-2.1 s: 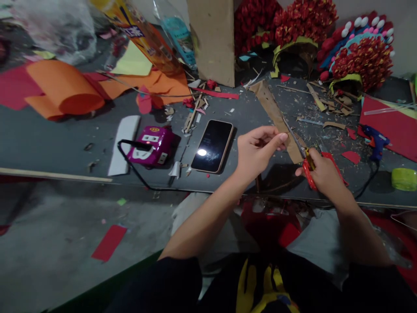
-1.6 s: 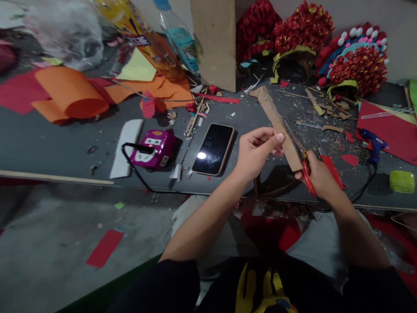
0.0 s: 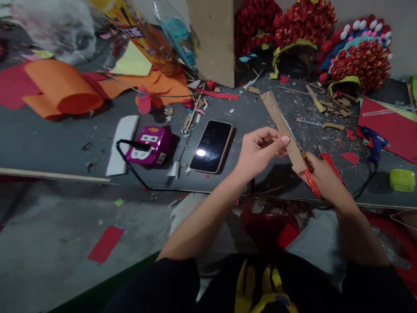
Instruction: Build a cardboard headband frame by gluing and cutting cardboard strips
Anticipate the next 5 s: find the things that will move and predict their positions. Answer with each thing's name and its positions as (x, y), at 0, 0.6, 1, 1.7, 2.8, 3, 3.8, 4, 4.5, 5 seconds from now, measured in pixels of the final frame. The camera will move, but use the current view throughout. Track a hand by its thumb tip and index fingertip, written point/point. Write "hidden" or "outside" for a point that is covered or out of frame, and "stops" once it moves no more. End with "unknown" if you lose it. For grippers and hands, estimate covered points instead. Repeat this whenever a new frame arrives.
red and yellow scissors: (306, 165) (307, 170) (307, 169) (307, 162) (307, 155) (307, 156) (307, 156) (306, 155) (315, 147) (310, 140)
short cardboard strip: (284, 131) (289, 136) (289, 138) (295, 144) (298, 150) (299, 152) (300, 154) (304, 152) hidden (256, 98)
left hand: (296, 138)/(284, 143) (300, 142)/(286, 147) (303, 146)/(287, 149) (306, 153)/(290, 155) (310, 158)/(292, 160) (312, 161)/(292, 163) (312, 165)/(293, 164) (310, 164)/(293, 162) (280, 136)/(271, 136) (243, 116)/(246, 113)
right hand: (293, 171)/(300, 168) (291, 170)/(294, 159) (294, 170)/(293, 161) (297, 169)/(299, 165) (296, 171)/(304, 164) (294, 169)/(305, 163) (297, 166)/(305, 164) (298, 165)/(306, 165) (302, 153)/(315, 155) (312, 153)/(311, 142)

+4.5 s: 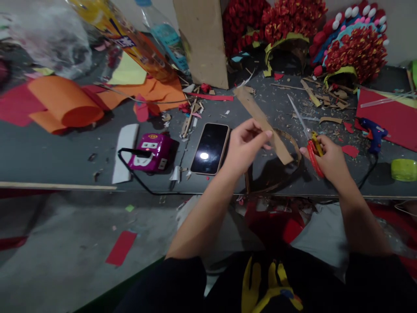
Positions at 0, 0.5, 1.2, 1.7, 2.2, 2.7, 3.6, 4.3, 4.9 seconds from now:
red and yellow scissors: (311, 142) (308, 135) (296, 109) (286, 115) stops
short cardboard strip: (264, 124) (244, 98) (231, 100) (224, 102) (247, 119) (253, 128) stops
cardboard headband ring: (272, 162) (272, 162) (272, 162) (272, 161) (271, 160) (274, 160) (279, 159) (273, 175) (272, 176)
left hand: (274, 134)/(266, 134) (238, 116)/(240, 113) (225, 126)/(232, 113) (230, 128)/(238, 109) (256, 140)/(256, 123) (250, 137)/(258, 131) (257, 138)/(261, 133) (272, 148)/(280, 146) (272, 151)/(275, 152)
right hand: (299, 149)/(312, 150) (310, 148)/(309, 137) (300, 119)/(299, 105) (287, 133)/(287, 127) (291, 148)/(292, 140) (300, 149)/(292, 142) (306, 148)/(301, 144) (289, 151)/(285, 142) (288, 152)/(285, 153)

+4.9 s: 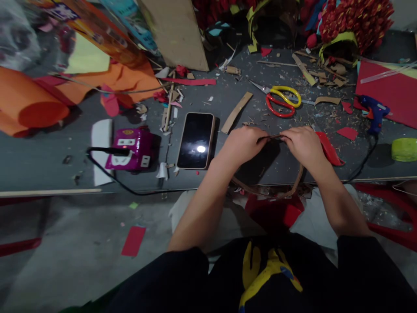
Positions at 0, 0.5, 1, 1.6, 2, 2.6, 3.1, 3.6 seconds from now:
cardboard headband ring: (267, 165) (266, 165) (257, 162) (260, 172) (267, 173) (260, 162) (253, 167) (256, 148)
left hand: (265, 139)/(269, 139) (257, 125)/(258, 135) (263, 138)/(265, 132) (276, 131)/(275, 137) (280, 133)/(274, 146) (281, 129)/(272, 148) (280, 128)/(270, 146) (271, 123)/(263, 139)
right hand: (283, 139)/(279, 140) (288, 135)/(281, 135) (283, 138)/(279, 138) (282, 132)/(277, 128) (285, 133)/(275, 132) (288, 139)/(276, 143) (285, 144)/(278, 150) (302, 134)/(301, 136)

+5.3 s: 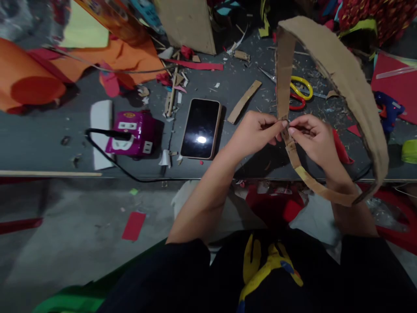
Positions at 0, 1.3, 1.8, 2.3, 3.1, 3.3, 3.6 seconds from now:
cardboard headband ring: (331, 111) (246, 111) (260, 103) (333, 93) (348, 134) (339, 134) (301, 113)
left hand: (289, 122)/(280, 139) (284, 129)/(287, 132) (281, 127)/(283, 129) (284, 120)/(285, 126) (288, 115)/(282, 127) (291, 120)/(288, 126) (286, 123)/(285, 127)
right hand: (288, 131)/(290, 127) (289, 128)/(294, 124) (287, 126)/(294, 125) (289, 122)/(296, 113) (292, 120)/(302, 119) (291, 122)/(301, 121) (289, 123)/(295, 120)

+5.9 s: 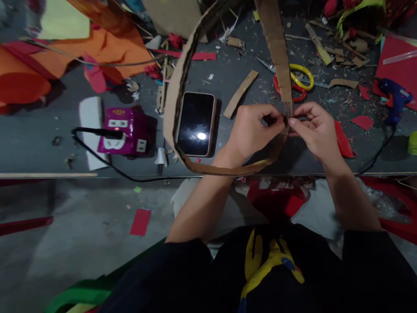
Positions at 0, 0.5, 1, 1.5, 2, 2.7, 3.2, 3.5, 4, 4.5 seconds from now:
cardboard headband ring: (229, 87) (277, 101) (325, 103) (244, 88) (239, 92) (243, 89) (249, 89) (250, 90) (249, 88) (241, 88)
left hand: (281, 120)/(281, 127) (277, 116)/(277, 123) (287, 115)/(284, 112) (287, 124)/(293, 122) (284, 129)/(286, 128) (290, 122)/(282, 126) (285, 122)/(281, 127) (288, 120)/(283, 123) (285, 123)/(284, 125) (285, 123)/(283, 127)
right hand: (284, 119)/(292, 116) (288, 115)/(294, 113) (291, 112)/(298, 111) (289, 114)/(297, 112) (286, 119)/(293, 116) (284, 115)/(293, 116) (283, 117)/(293, 117) (287, 114)/(295, 115) (284, 117)/(293, 118) (283, 116)/(292, 118)

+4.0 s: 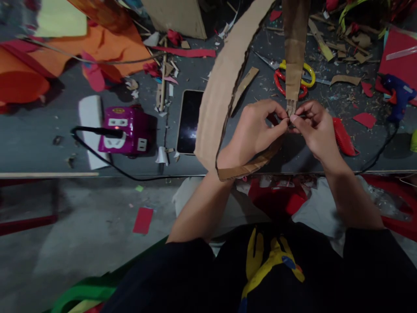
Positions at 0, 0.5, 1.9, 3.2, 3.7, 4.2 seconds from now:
cardboard headband ring: (250, 85) (242, 85) (242, 87) (298, 93) (339, 95) (362, 96)
left hand: (286, 121)/(285, 123) (287, 120)/(284, 125) (288, 122)/(293, 121) (283, 122)/(288, 123) (288, 122)/(291, 125) (289, 123)/(293, 127)
right hand: (285, 114)/(295, 115) (285, 114)/(294, 116) (293, 112)/(300, 113) (293, 113)/(299, 115) (293, 109)/(301, 112) (314, 97)/(321, 99)

